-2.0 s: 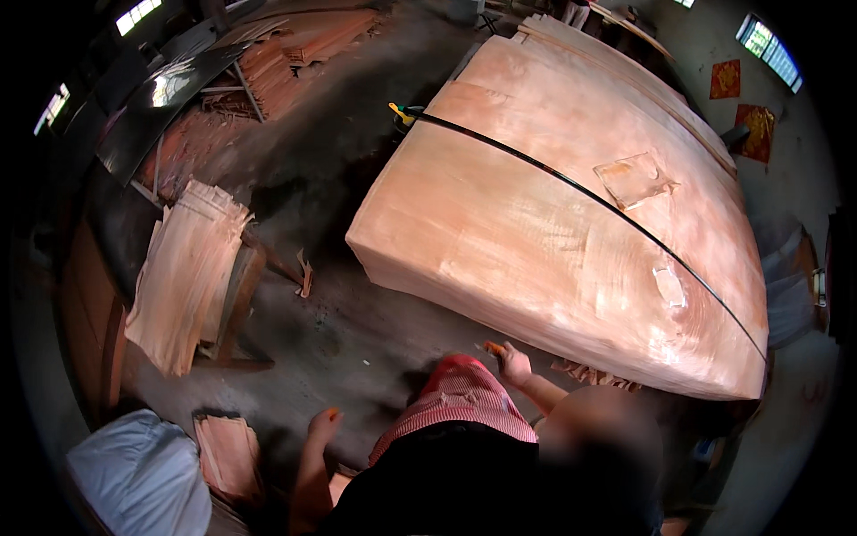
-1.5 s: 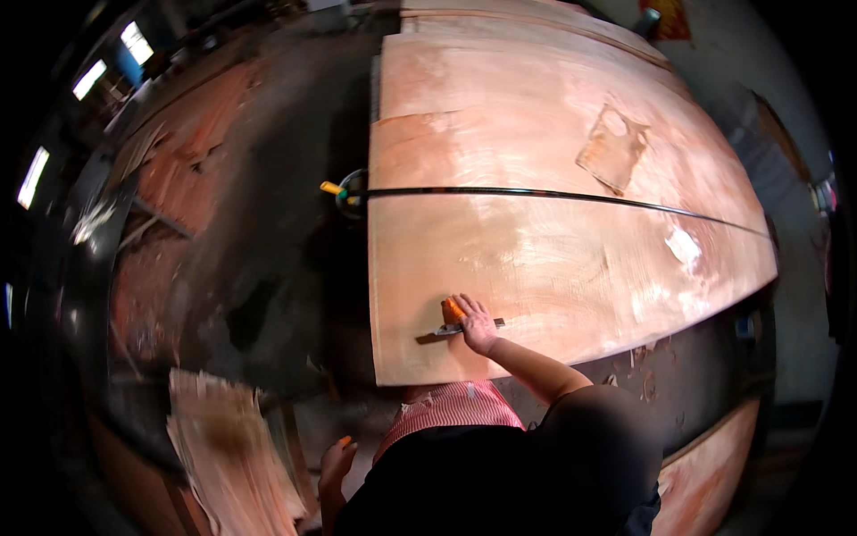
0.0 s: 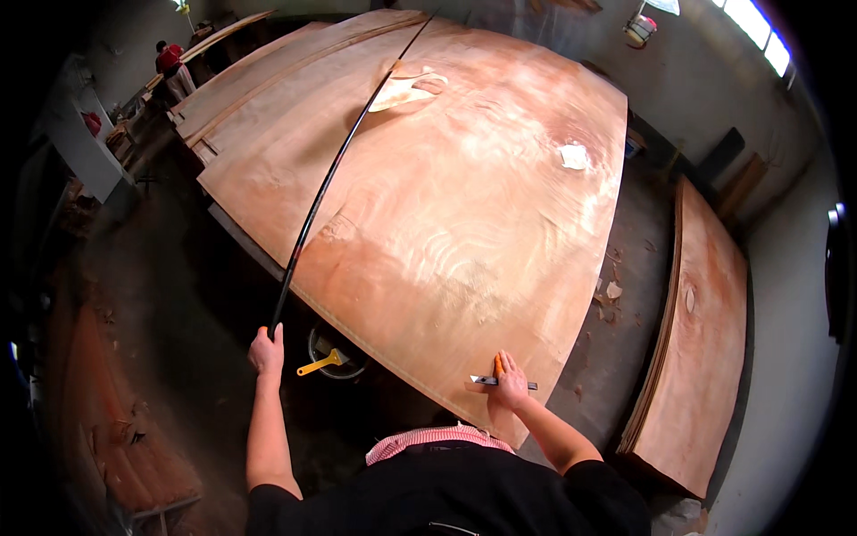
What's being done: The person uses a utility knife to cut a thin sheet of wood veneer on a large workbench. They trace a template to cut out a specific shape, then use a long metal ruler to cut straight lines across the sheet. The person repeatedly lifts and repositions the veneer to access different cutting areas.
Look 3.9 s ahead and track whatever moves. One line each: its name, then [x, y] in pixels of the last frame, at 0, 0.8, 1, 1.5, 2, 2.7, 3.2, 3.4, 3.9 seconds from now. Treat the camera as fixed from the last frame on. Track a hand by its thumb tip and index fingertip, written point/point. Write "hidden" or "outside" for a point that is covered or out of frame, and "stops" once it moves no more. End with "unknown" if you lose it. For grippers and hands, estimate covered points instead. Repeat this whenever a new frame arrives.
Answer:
long black rod: [341, 150] [415, 198] [415, 212] [427, 229] [393, 402] [422, 402] [469, 453] [531, 480] [650, 532]
large veneer sheet with patched knot: [489, 201] [489, 201] [489, 201] [505, 241] [529, 255] [552, 257] [560, 260] [568, 256] [649, 327]
flat metal utility knife: [501, 382] [339, 330] [311, 314] [326, 284] [539, 394] [448, 383] [505, 405] [563, 440] [644, 522]
left hand: [280, 326]/[270, 336] [336, 374]/[332, 370] [342, 390]/[339, 384] [349, 417]/[347, 412] [385, 420]/[381, 413] [418, 434]/[417, 412] [406, 429]/[412, 422] [434, 421]/[436, 414] [555, 446]/[547, 440]
right hand: [494, 381]/[501, 356] [352, 329]/[333, 311] [313, 311]/[294, 297] [333, 290]/[337, 286] [524, 404]/[524, 400] [434, 391]/[441, 385] [479, 407]/[480, 413] [545, 435]/[543, 439] [671, 506]/[666, 515]

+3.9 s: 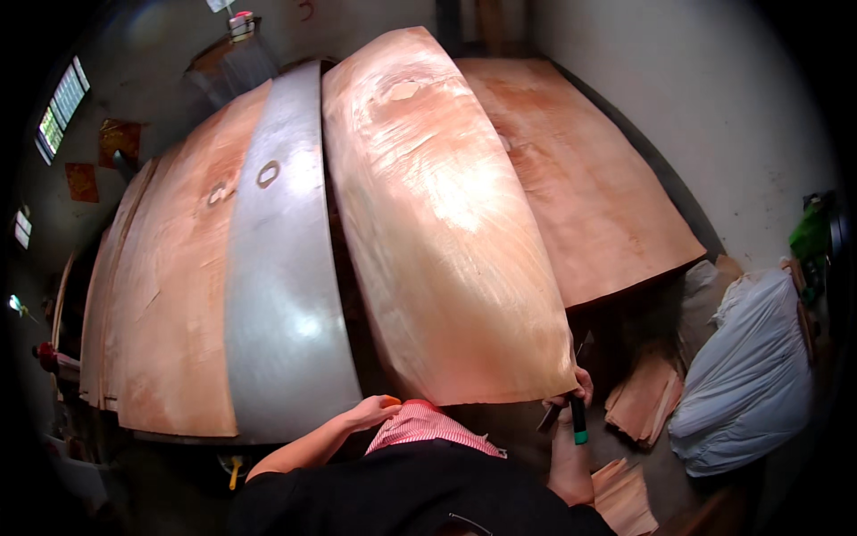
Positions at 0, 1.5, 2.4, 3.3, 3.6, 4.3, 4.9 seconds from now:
long black rod: [578, 418] [717, 266] [700, 242] [697, 254] [698, 257] [690, 263] hidden
large veneer sheet with patched knot: [442, 214] [590, 172] [585, 179] [575, 208] [558, 213] [558, 222] [556, 230]
flat metal utility knife: [552, 415] hidden [690, 218] [687, 233] [688, 236] [681, 242] hidden
left hand: [398, 407]/[397, 404] [543, 305]/[545, 304] [577, 280]/[568, 283] [576, 290]/[573, 290] [564, 310]/[567, 315] [550, 324]/[553, 325] [571, 312]/[569, 319]
right hand: [579, 368]/[582, 383] [705, 246]/[707, 249] [686, 225]/[686, 225] [684, 238]/[686, 236] [684, 242]/[686, 237] [675, 245]/[676, 237] [669, 255]/[666, 245]

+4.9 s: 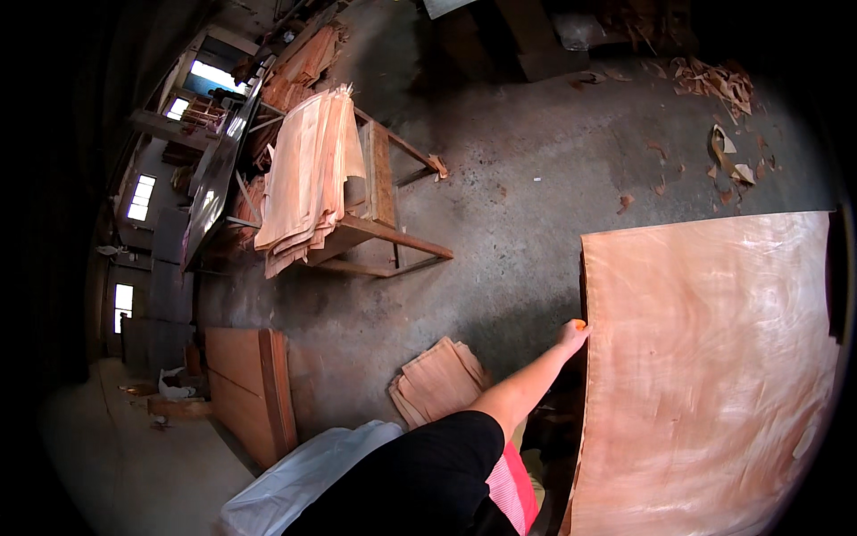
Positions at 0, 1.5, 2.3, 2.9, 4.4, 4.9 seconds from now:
long black rod: hidden [519, 535] outside outside hidden outside
large veneer sheet with patched knot: [710, 375] [725, 397] [721, 447] [749, 449] hidden hidden
left hand: [592, 326]/[584, 326] [584, 302]/[579, 303] [584, 443]/[602, 417] [585, 444]/[602, 428] [427, 181]/[425, 175] [445, 81]/[445, 85]
right hand: outside [558, 531]/outside outside outside [661, 150]/[656, 174] [604, 31]/[602, 41]

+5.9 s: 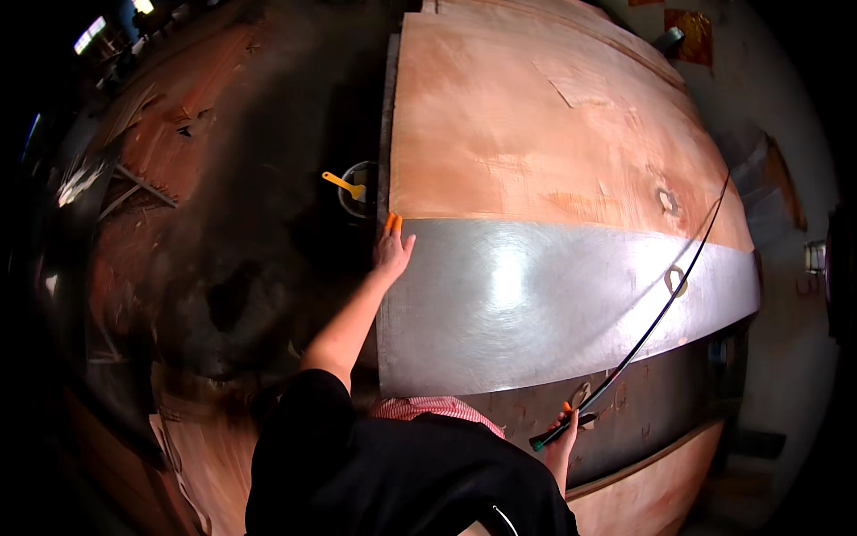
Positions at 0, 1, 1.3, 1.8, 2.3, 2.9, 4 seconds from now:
long black rod: [672, 300] [682, 257] [683, 254] [660, 282] [667, 278] [621, 231] [551, 164]
large veneer sheet with knot hole: [562, 141] [545, 108] [553, 109] [570, 133] [557, 189] [509, 158] [509, 158]
flat metal utility knife: [578, 421] hidden hidden hidden [574, 396] [538, 370] [654, 396]
left hand: [412, 240]/[397, 218] [401, 170]/[390, 172] [404, 174]/[401, 178] [396, 214]/[396, 217] [420, 370]/[412, 380] [479, 294]/[471, 295] [647, 326]/[641, 320]
right hand: [578, 411]/[568, 406] [565, 382]/[553, 379] [559, 378]/[547, 376] [562, 383]/[552, 380] [567, 385]/[558, 383] [533, 379]/[533, 365] [654, 409]/[657, 399]

